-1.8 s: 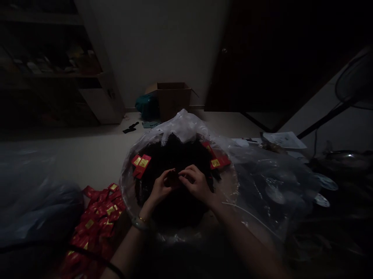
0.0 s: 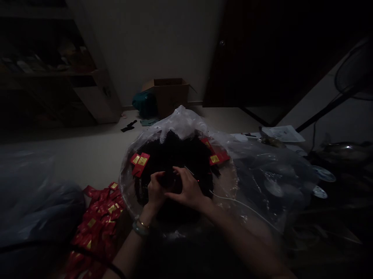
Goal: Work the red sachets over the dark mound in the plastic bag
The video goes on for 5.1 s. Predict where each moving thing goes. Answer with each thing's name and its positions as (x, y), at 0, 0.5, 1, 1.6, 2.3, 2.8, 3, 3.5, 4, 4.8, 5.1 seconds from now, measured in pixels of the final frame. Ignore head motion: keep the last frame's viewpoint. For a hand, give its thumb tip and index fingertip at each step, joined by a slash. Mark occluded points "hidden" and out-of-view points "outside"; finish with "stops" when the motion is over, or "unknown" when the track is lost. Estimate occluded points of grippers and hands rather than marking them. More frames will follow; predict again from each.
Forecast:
red sachet with gold label: (169, 182) (177, 187) (177, 190) (175, 185) (172, 189) (172, 190) (172, 189) (173, 191) (176, 191) (171, 186) (174, 189)
black handheld heat sealer with white cord: (194, 176) (194, 176) (194, 176) (194, 176) (194, 176) (194, 176) (194, 176) (194, 176) (194, 174) (194, 170) (182, 176)
left hand: (171, 181)/(162, 172) (176, 175)/(176, 177) (175, 175)/(175, 179) (178, 187)/(176, 178) (178, 194)/(179, 186) (178, 195)/(178, 186) (179, 193)/(179, 186) (175, 180)/(175, 183) (182, 186)/(181, 182) (179, 184)/(177, 180) (185, 189)/(181, 187)
right hand: (167, 189)/(171, 171) (177, 173)/(176, 176) (177, 173)/(178, 176) (176, 179)/(175, 178) (175, 193)/(174, 190) (174, 197)/(171, 193) (175, 192)/(173, 190) (176, 179)/(175, 178) (181, 173)/(179, 174) (189, 175)/(188, 168) (179, 183)/(176, 174)

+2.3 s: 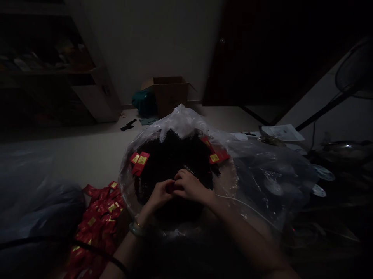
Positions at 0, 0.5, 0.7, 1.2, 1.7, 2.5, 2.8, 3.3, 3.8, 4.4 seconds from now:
black handheld heat sealer with white cord: (192, 174) (192, 174) (192, 174) (192, 174) (193, 172) (193, 170) (181, 176) stops
left hand: (178, 193)/(178, 185) (177, 194)/(178, 185) (178, 192)/(178, 185) (174, 179)/(175, 183) (182, 185)/(180, 181) (179, 184)/(177, 180) (184, 189)/(181, 186) stops
right hand: (174, 192)/(173, 189) (173, 196)/(170, 192) (174, 191)/(172, 190) (175, 178)/(175, 177) (181, 173)/(179, 173) (189, 175)/(187, 167) (179, 182)/(175, 173) stops

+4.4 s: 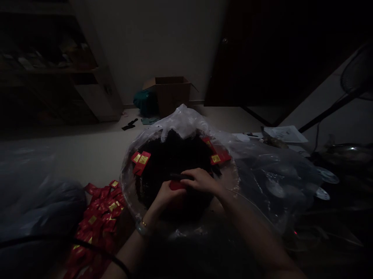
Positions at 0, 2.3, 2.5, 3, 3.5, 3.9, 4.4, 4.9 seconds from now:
red sachet with gold label: (177, 190) hidden hidden (132, 189) stops
red sachet with gold label: (142, 163) (142, 163) (142, 160) (165, 161) (178, 172) (172, 168) (181, 179) (181, 178)
black handheld heat sealer with white cord: (182, 177) (188, 167) (189, 167) (189, 169) (192, 170) (196, 172) stops
left hand: (187, 191)/(183, 185) (144, 169)/(140, 168) (145, 167)/(139, 163) (167, 171)/(161, 158) (180, 180)/(176, 166) (172, 170)/(170, 168) (178, 179)/(181, 181) (178, 181)/(181, 181)
right hand: (181, 181)/(177, 176) (184, 172)/(185, 163) (184, 173)/(185, 164) (185, 176)/(186, 165) (185, 168)/(183, 163) (182, 174)/(182, 169) (186, 171)/(180, 163) (181, 177)/(182, 177)

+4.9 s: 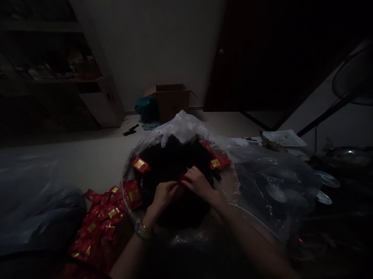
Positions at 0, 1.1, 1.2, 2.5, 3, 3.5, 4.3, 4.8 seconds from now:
red sachet with gold label: (181, 182) (177, 180) (177, 180) (159, 180) (162, 181) (164, 182) (170, 180) (170, 180)
left hand: (179, 185)/(182, 185) (164, 174)/(168, 176) (164, 175)/(168, 177) (164, 182)/(157, 173) (167, 184)/(159, 174) (167, 185)/(162, 175) (175, 183)/(170, 173) (174, 183)/(170, 173)
right hand: (181, 181)/(182, 182) (179, 179)/(175, 182) (179, 179)/(174, 180) (174, 205)/(171, 178) (187, 200)/(176, 187) (183, 188)/(177, 180) (176, 175)/(169, 166) (175, 176)/(166, 165)

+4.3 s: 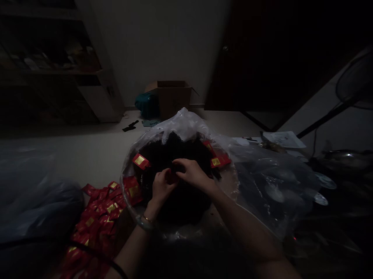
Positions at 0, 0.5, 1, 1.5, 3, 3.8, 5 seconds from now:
red sachet with gold label: (171, 177) (171, 177) (170, 178) (168, 177) (169, 176) (173, 180) (175, 191)
left hand: (175, 180)/(171, 170) (174, 180)/(170, 171) (175, 181)/(168, 170) (172, 179)/(165, 168) (173, 179)/(164, 162) (176, 183)/(174, 178) (175, 178)/(174, 177)
right hand: (177, 173)/(170, 163) (176, 174)/(167, 162) (174, 182)/(169, 175) (180, 173)/(178, 172) (177, 171)/(171, 168) (173, 180)/(172, 175) (178, 178)/(177, 178)

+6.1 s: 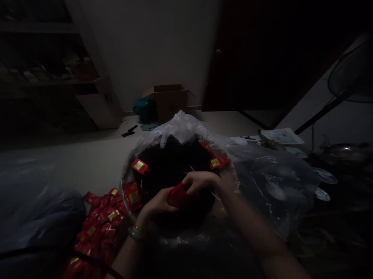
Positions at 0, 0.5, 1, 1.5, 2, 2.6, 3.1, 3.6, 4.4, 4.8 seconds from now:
red sachet with gold label: (178, 195) (177, 190) (172, 190) (172, 188) (174, 195) (177, 202) (174, 192) (175, 191) (178, 202) (176, 195)
left hand: (180, 210)/(183, 193) (180, 203)/(179, 188) (182, 198)/(178, 189) (173, 194)/(174, 185) (171, 198)/(171, 198) (175, 187)/(173, 188) (174, 194)/(173, 182) (174, 190)/(173, 192) (177, 188)/(175, 176) (185, 193)/(181, 190)
right hand: (187, 195)/(180, 196) (183, 186)/(179, 186) (175, 190)/(174, 191) (181, 176)/(179, 173) (177, 199)/(177, 195) (178, 186)/(178, 185) (176, 193)/(172, 186) (178, 189)/(179, 190) (178, 187)/(178, 187) (180, 180)/(179, 183)

